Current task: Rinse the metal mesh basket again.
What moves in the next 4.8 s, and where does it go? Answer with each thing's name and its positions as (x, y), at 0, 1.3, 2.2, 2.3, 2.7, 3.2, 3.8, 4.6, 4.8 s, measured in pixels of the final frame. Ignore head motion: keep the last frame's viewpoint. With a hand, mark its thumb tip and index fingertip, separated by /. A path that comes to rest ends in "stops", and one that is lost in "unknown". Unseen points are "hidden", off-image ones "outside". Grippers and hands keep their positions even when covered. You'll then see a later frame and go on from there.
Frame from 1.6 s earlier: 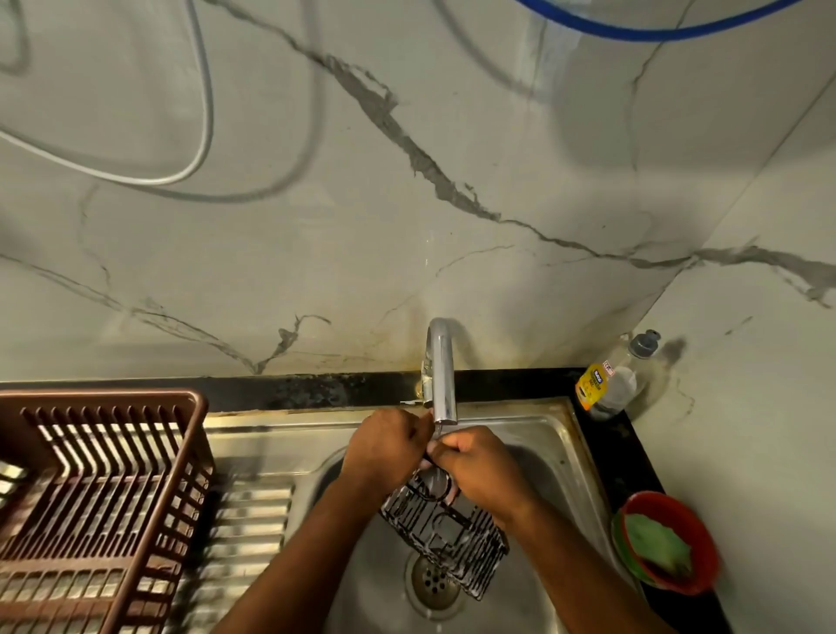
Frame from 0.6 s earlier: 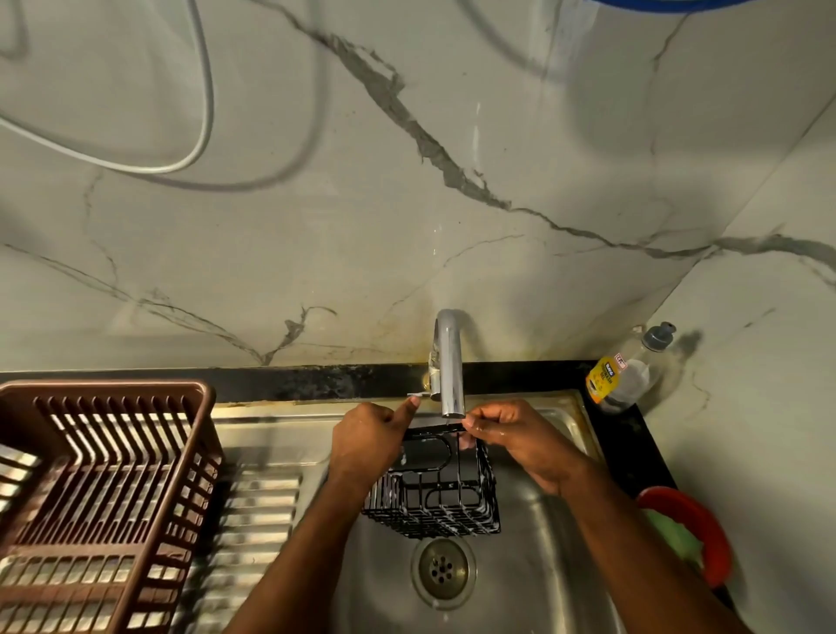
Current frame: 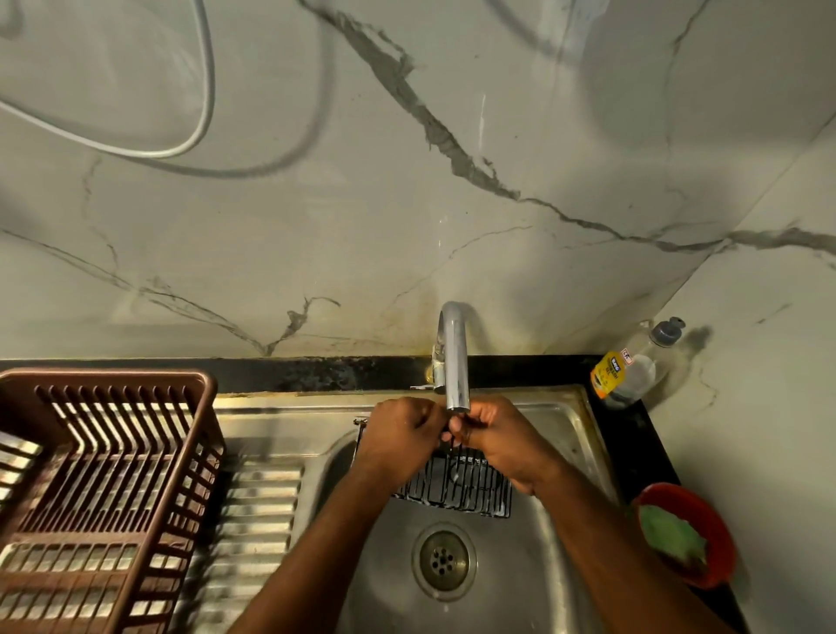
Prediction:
black wire mesh basket: (438, 471) (478, 469) (464, 477) (461, 478) (459, 482) (458, 488) (465, 480) (473, 478) (475, 475)
left hand: (442, 401)/(434, 437) (436, 412)/(451, 433) (448, 408)/(465, 398) (452, 411)/(466, 393) (450, 419)/(461, 394) (459, 426)/(461, 402) (455, 403)/(466, 392) (449, 406)/(451, 409) (444, 421)/(450, 437)
right hand: (449, 425)/(439, 428) (508, 417)/(511, 434) (486, 393)/(491, 427) (487, 392)/(490, 425) (489, 388)/(486, 413) (491, 390)/(491, 413) (498, 394)/(495, 411) (463, 399)/(459, 411) (461, 395)/(456, 411)

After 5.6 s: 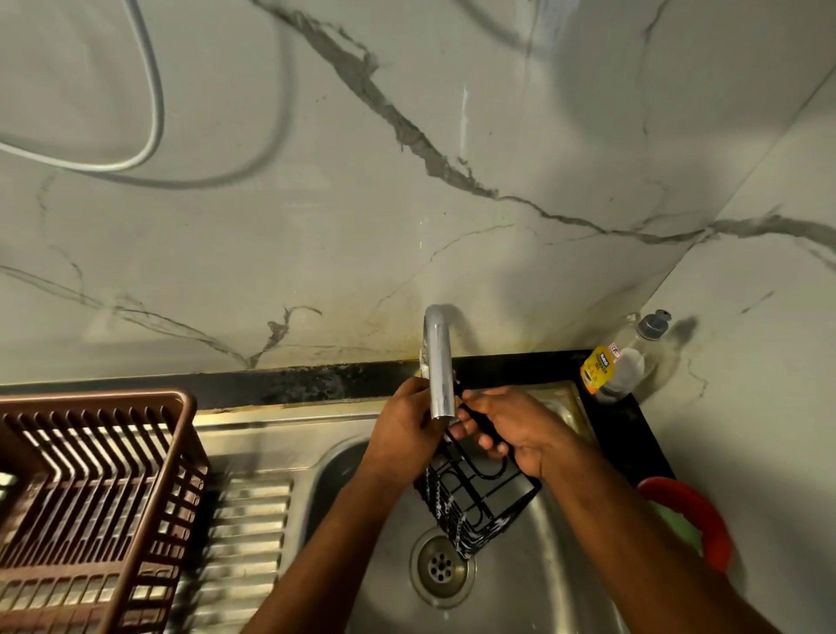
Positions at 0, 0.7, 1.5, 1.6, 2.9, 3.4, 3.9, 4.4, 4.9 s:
black wire mesh basket: (473, 486) (461, 483) (433, 494) (435, 484) (441, 494) (441, 497) (440, 492) (447, 487) (460, 468)
left hand: (448, 406)/(453, 378) (420, 415)/(432, 398) (389, 384)/(394, 429) (382, 389)/(388, 433) (402, 403)/(405, 445) (391, 406)/(390, 457) (388, 411)/(388, 459) (396, 406)/(394, 457) (398, 396)/(403, 440)
right hand: (467, 392)/(459, 416) (450, 391)/(441, 411) (401, 424)/(426, 387) (387, 474)/(412, 417) (409, 413)/(409, 409) (419, 409)/(429, 417) (447, 413)/(462, 416) (434, 421)/(445, 394) (445, 477)/(458, 409)

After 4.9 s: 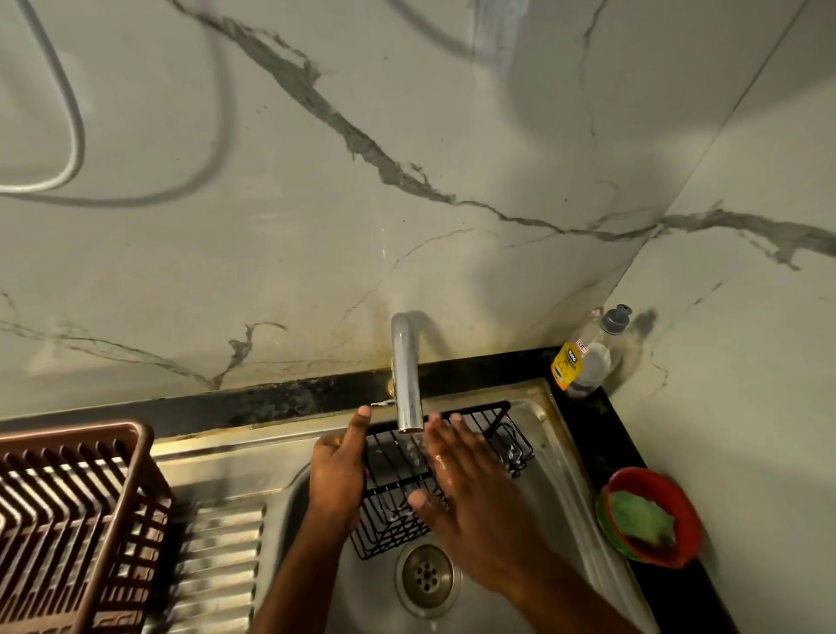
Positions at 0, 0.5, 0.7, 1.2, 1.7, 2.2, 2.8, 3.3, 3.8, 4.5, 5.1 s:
black wire mesh basket: (434, 478) (405, 489) (415, 483) (398, 513) (394, 513) (403, 512) (393, 509) (395, 511) (391, 514) (407, 506) (413, 500)
left hand: (367, 409)/(376, 454) (323, 436)/(329, 482) (326, 442)/(351, 485) (311, 458)/(335, 474) (339, 468)/(352, 501) (358, 455)/(377, 465) (326, 480)/(350, 501) (321, 486)/(343, 509) (328, 472)/(344, 507) (348, 427)/(365, 452) (355, 424)/(359, 483)
right hand: (418, 491)/(429, 418) (418, 456)/(453, 403) (320, 527)/(347, 441) (410, 437)/(416, 425) (406, 433)/(423, 442) (334, 448)/(360, 411) (396, 417)/(425, 386) (385, 403)/(434, 373) (383, 399)/(424, 375) (414, 399)/(398, 410) (383, 400)/(386, 417)

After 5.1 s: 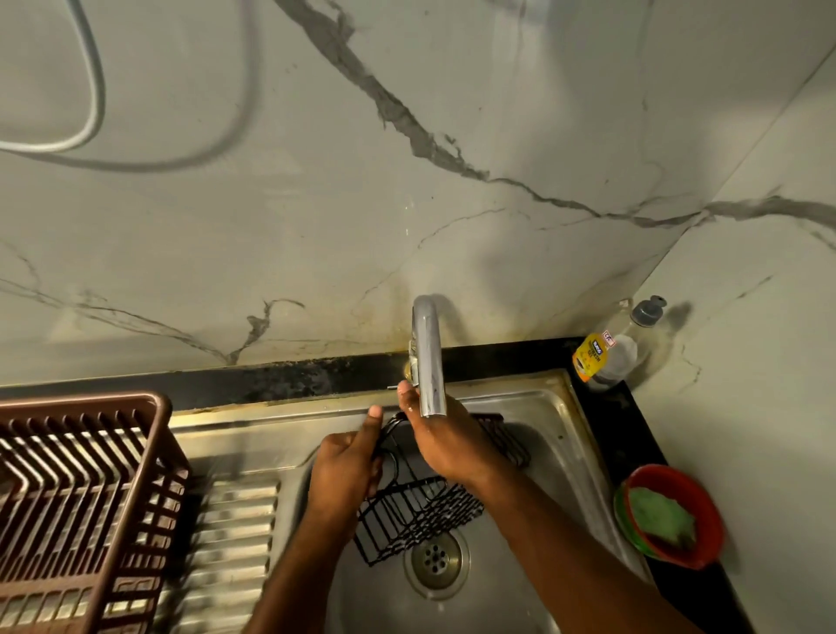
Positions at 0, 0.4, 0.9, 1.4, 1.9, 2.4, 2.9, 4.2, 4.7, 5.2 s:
black wire mesh basket: (431, 486) (425, 487) (410, 486) (416, 479) (408, 468) (428, 493) (434, 484) (445, 453) (411, 458) (425, 463)
left hand: (375, 407)/(377, 465) (358, 425)/(356, 480) (333, 449)/(346, 499) (328, 438)/(358, 482) (306, 443)/(346, 472) (340, 481)/(365, 500) (347, 454)/(365, 479) (367, 399)/(374, 425) (326, 418)/(335, 440) (338, 445)/(335, 478)
right hand: (404, 384)/(405, 401) (420, 403)/(455, 389) (444, 400)/(497, 382) (359, 418)/(406, 381) (467, 369)/(469, 384) (422, 404)/(485, 377) (458, 394)/(510, 383) (470, 494)/(470, 414) (478, 473)/(478, 409) (384, 445)/(448, 402)

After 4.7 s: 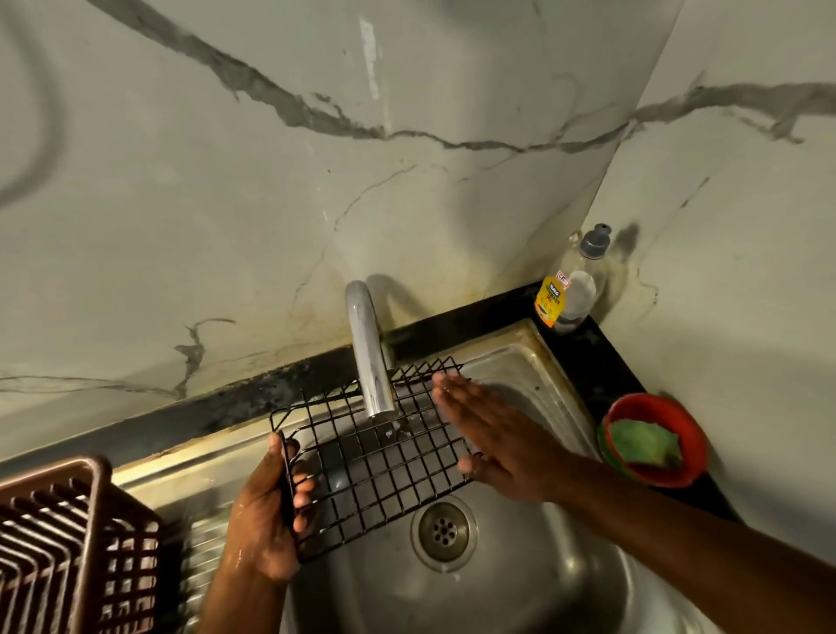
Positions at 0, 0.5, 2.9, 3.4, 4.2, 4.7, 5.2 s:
black wire mesh basket: (379, 455) (392, 459) hidden (329, 515) (404, 496) (429, 473) (421, 469)
left hand: (280, 437)/(291, 459) (292, 466)/(301, 498) unknown
right hand: (453, 452)/(442, 385) (338, 455)/(404, 389) unknown

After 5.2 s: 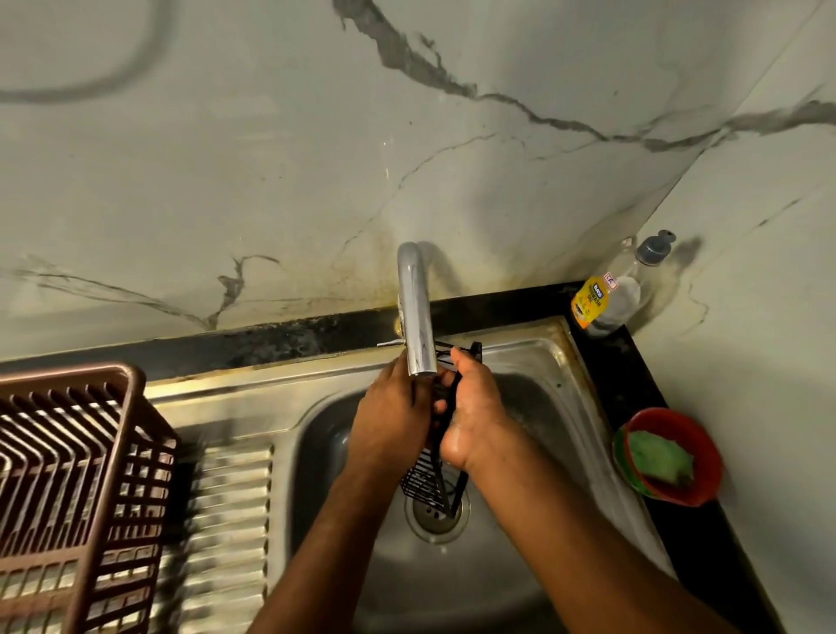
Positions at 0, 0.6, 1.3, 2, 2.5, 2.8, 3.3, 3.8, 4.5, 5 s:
black wire mesh basket: (439, 438) (437, 441) (422, 460) (427, 433) (457, 433) (472, 433) (458, 431) (460, 449) (482, 446) (477, 447)
left hand: (421, 369)/(426, 382) (433, 394)/(432, 364) (373, 486)/(341, 421) (355, 461)/(347, 406) (390, 447)/(382, 398) (401, 444)/(400, 395) (388, 444)/(379, 394) (377, 488)/(376, 414) (391, 483)/(397, 426) (387, 478)/(392, 421)
right hand: (450, 351)/(412, 365) (425, 338)/(392, 357) (396, 356)/(386, 370) (439, 307)/(415, 316) (450, 319)/(452, 322) (487, 324)/(458, 320) (421, 398)/(411, 388) (456, 386)/(449, 380) (417, 426)/(393, 409) (421, 463)/(391, 446)

